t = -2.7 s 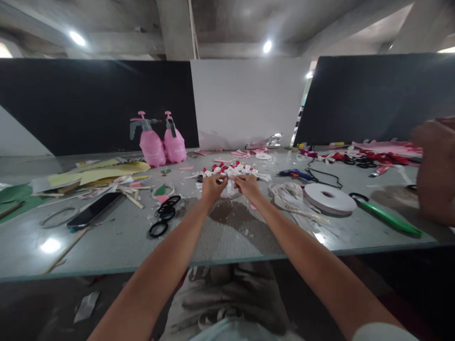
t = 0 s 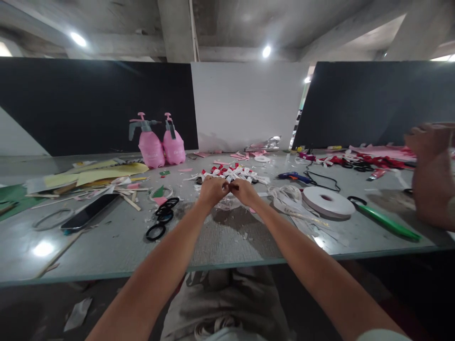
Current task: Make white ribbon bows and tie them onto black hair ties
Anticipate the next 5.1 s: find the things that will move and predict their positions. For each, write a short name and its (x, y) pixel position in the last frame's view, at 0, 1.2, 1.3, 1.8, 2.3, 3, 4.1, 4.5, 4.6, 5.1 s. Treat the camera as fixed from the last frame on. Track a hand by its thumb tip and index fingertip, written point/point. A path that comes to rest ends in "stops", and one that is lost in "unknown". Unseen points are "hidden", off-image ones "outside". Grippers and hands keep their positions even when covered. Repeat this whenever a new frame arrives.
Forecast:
white ribbon piece: (229, 195) (227, 192) (226, 193) (228, 191) (227, 184) (226, 189) (227, 189) (225, 183) (226, 184) (224, 189)
left hand: (227, 186)/(228, 187) (226, 184)/(227, 183) (226, 185)/(227, 183) (224, 186)/(226, 185) (218, 176)/(218, 176) (225, 183)/(227, 182) (223, 185)/(226, 184) (217, 175)/(217, 177) (223, 180)/(222, 177) (224, 184)/(226, 183)
right hand: (231, 189)/(227, 191) (230, 186)/(226, 187) (229, 186)/(226, 187) (229, 187)/(225, 190) (230, 180)/(228, 181) (228, 185)/(228, 190) (228, 186)/(229, 192) (228, 183)/(232, 188) (228, 183)/(231, 188) (227, 185)/(227, 191)

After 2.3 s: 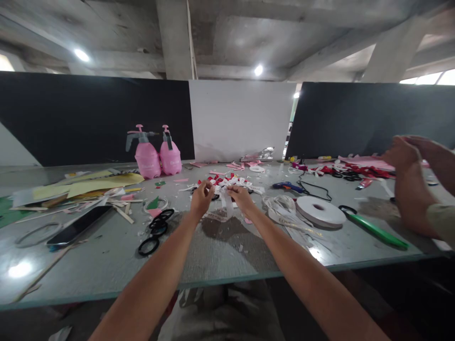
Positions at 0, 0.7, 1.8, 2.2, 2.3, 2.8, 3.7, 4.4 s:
left hand: (214, 188)/(215, 188) (221, 195)/(223, 194) (220, 197)/(222, 196) (214, 187)/(214, 189) (220, 192)/(218, 189) (221, 196)/(223, 194) (214, 191)/(216, 193) (221, 191)/(220, 196)
right hand: (227, 192)/(224, 193) (224, 197)/(224, 202) (224, 198)/(226, 204) (224, 195)/(228, 200) (225, 195)/(228, 200) (223, 197)/(223, 203) (225, 195)/(225, 199) (227, 191)/(225, 189)

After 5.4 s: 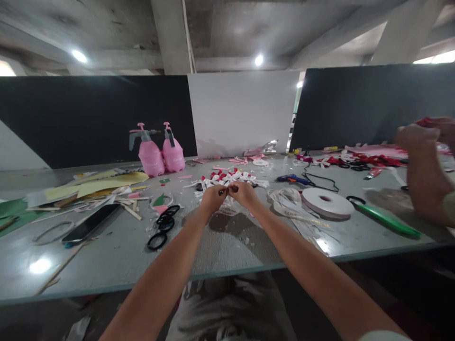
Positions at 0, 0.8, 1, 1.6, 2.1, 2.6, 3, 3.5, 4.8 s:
right hand: (230, 191)/(227, 190) (232, 193)/(229, 193) (232, 191)/(228, 191) (230, 195)/(230, 194) (235, 185)/(229, 183) (228, 188)/(233, 196) (227, 193)/(231, 200) (227, 188)/(230, 195) (228, 196)/(228, 202)

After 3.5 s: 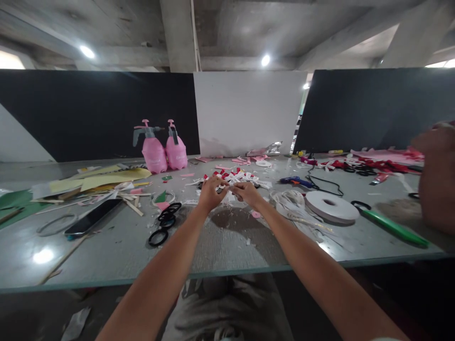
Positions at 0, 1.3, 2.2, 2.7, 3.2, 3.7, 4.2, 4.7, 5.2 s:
left hand: (228, 188)/(228, 186) (227, 194)/(228, 194) (227, 195)/(229, 195) (215, 184)/(216, 184) (224, 185)/(222, 188) (228, 191)/(229, 189) (229, 194)/(230, 194) stops
right hand: (230, 187)/(233, 194) (230, 195)/(230, 201) (230, 195)/(231, 201) (228, 195)/(233, 202) (229, 192)/(230, 197) (229, 191)/(230, 196) (232, 195)/(231, 199) stops

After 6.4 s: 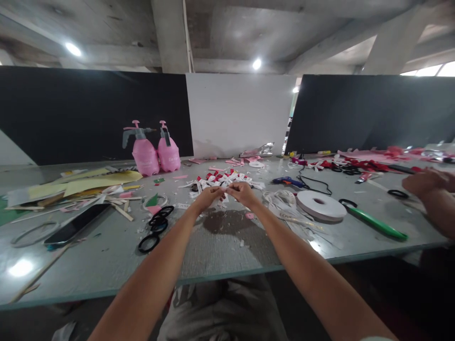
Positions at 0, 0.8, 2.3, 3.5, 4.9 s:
left hand: (225, 189)/(223, 195) (223, 188)/(220, 191) (221, 193)/(220, 192) (217, 187)/(220, 185) (223, 185)/(221, 192)

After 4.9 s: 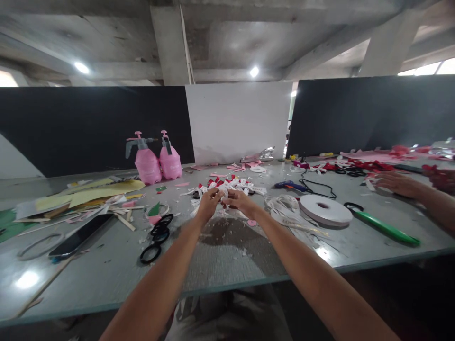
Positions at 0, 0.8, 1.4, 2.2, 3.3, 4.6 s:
white ribbon piece: (223, 194) (223, 199) (224, 201) (226, 205) (225, 206) (224, 199)
left hand: (223, 193)/(223, 199) (220, 192)/(220, 191) (225, 197)/(224, 193) (224, 198)/(225, 198) stops

